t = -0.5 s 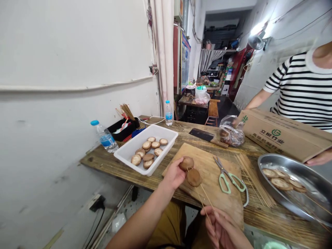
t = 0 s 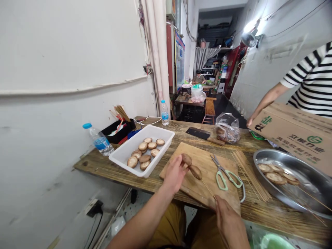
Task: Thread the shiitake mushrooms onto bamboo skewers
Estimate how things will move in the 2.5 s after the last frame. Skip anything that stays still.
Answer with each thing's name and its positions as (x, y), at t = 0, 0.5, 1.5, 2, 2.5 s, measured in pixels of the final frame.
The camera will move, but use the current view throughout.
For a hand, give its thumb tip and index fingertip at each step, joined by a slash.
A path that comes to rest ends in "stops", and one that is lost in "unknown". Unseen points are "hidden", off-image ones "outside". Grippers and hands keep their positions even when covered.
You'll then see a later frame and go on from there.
double bamboo skewer with two shiitake mushrooms: (196, 172) (261, 173) (204, 170) (208, 190) (207, 192)
left hand: (183, 156)/(184, 156) (176, 163)/(174, 161) (204, 161)/(209, 162) (216, 185)/(217, 182) (213, 187)/(214, 186)
right hand: (214, 205)/(212, 198) (287, 214)/(281, 218) (211, 209)/(206, 207) (204, 230)/(203, 241) (204, 233)/(200, 246)

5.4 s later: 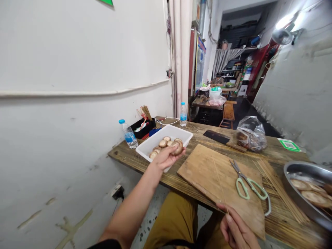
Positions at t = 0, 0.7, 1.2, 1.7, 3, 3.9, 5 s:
large dark brown shiitake mushroom: (177, 147) (194, 167) (215, 189) (210, 180) (205, 174) (206, 174) (212, 175)
bamboo skewer: hidden (216, 202) (216, 193) (227, 204) (218, 204) (220, 202) (222, 203)
left hand: (179, 145)/(181, 144) (194, 162)/(195, 164) (210, 182)/(217, 178) (205, 177)/(210, 173) (200, 167)/(205, 167) (203, 168)/(206, 167) (206, 168)/(213, 169)

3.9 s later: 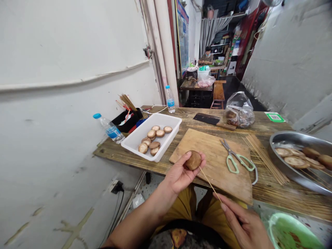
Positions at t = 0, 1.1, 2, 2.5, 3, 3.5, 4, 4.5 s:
large dark brown shiitake mushroom: (192, 160) (197, 161) (206, 171) (206, 171) (208, 175) (209, 166) (205, 166) (202, 166)
bamboo skewer: (210, 184) (212, 184) (218, 188) (219, 189) (220, 191) (218, 179) (214, 182) (214, 186)
left hand: (191, 154)/(195, 152) (194, 154)/(201, 153) (206, 161)/(212, 163) (206, 165)/(212, 158) (211, 170)/(217, 167) (202, 162)/(204, 156) (205, 166)/(203, 157) (197, 160)/(204, 159)

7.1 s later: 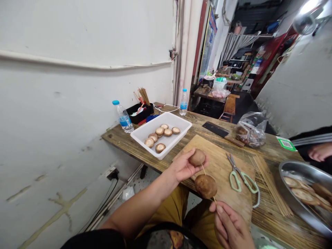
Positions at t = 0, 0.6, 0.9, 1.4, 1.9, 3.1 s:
large dark brown shiitake mushroom: (206, 186) (208, 187) (208, 187) (209, 188) (212, 187) (224, 188)
small light brown shiitake mushroom: (197, 158) (199, 158) (199, 159) (203, 161) (209, 165) (221, 158)
bamboo skewer: (215, 201) (218, 202) (218, 202) (218, 202) (222, 203) (228, 201)
left hand: (194, 149)/(200, 151) (197, 150)/(201, 151) (198, 150)/(202, 151) (202, 154)/(204, 154) (208, 156)/(213, 158) (231, 182)/(234, 183)
right hand: (216, 204)/(211, 211) (221, 206)/(214, 213) (221, 205)/(214, 213) (221, 206)/(215, 214) (225, 206)/(219, 216) (228, 206)/(224, 214)

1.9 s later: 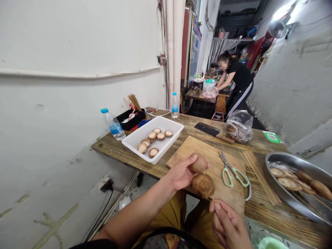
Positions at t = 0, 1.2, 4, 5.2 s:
large dark brown shiitake mushroom: (203, 185) (213, 184) (212, 178) (208, 187)
small light brown shiitake mushroom: (198, 164) (208, 156) (207, 154) (203, 161)
bamboo skewer: (213, 199) (217, 196) (216, 191) (215, 200)
left hand: (197, 156)/(203, 157) (218, 178)/(222, 178) (213, 168)/(215, 168) (205, 156)/(214, 159)
right hand: (215, 202)/(211, 213) (218, 201)/(215, 210) (213, 203)/(208, 198) (215, 204)/(208, 210)

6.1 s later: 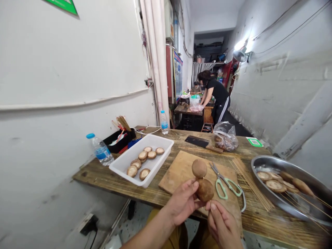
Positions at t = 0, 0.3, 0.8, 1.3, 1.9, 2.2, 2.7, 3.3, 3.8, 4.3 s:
large dark brown shiitake mushroom: (204, 190) (202, 189) (193, 185) (185, 180) (174, 177) (175, 175) (177, 172) (177, 172) (177, 172) (180, 173)
small light brown shiitake mushroom: (199, 168) (197, 168) (187, 169) (179, 164) (168, 165) (168, 164) (169, 161) (169, 161) (168, 161) (172, 160)
bamboo skewer: (210, 205) (210, 205) (203, 205) (194, 199) (185, 191) (187, 189) (188, 185) stops
bamboo skewer: hidden hidden hidden (238, 165) (188, 206) (187, 213) (190, 205) (188, 204) (188, 202) (189, 201)
left hand: (198, 182)/(203, 181) (200, 183)/(204, 180) (191, 180)/(194, 177) (182, 174)/(184, 172) (169, 169)/(175, 168) (170, 169)/(174, 167) (171, 166)/(174, 165) (171, 166)/(175, 165) (171, 165)/(175, 164) (175, 167)/(178, 166)
right hand: (211, 203)/(206, 211) (208, 202)/(200, 210) (241, 184)/(244, 182) (237, 184)/(241, 191) (203, 248)/(195, 225) (199, 244)/(192, 224) (198, 232)/(193, 210) (198, 231)/(192, 208) (197, 227)/(190, 205) (197, 227)/(191, 204)

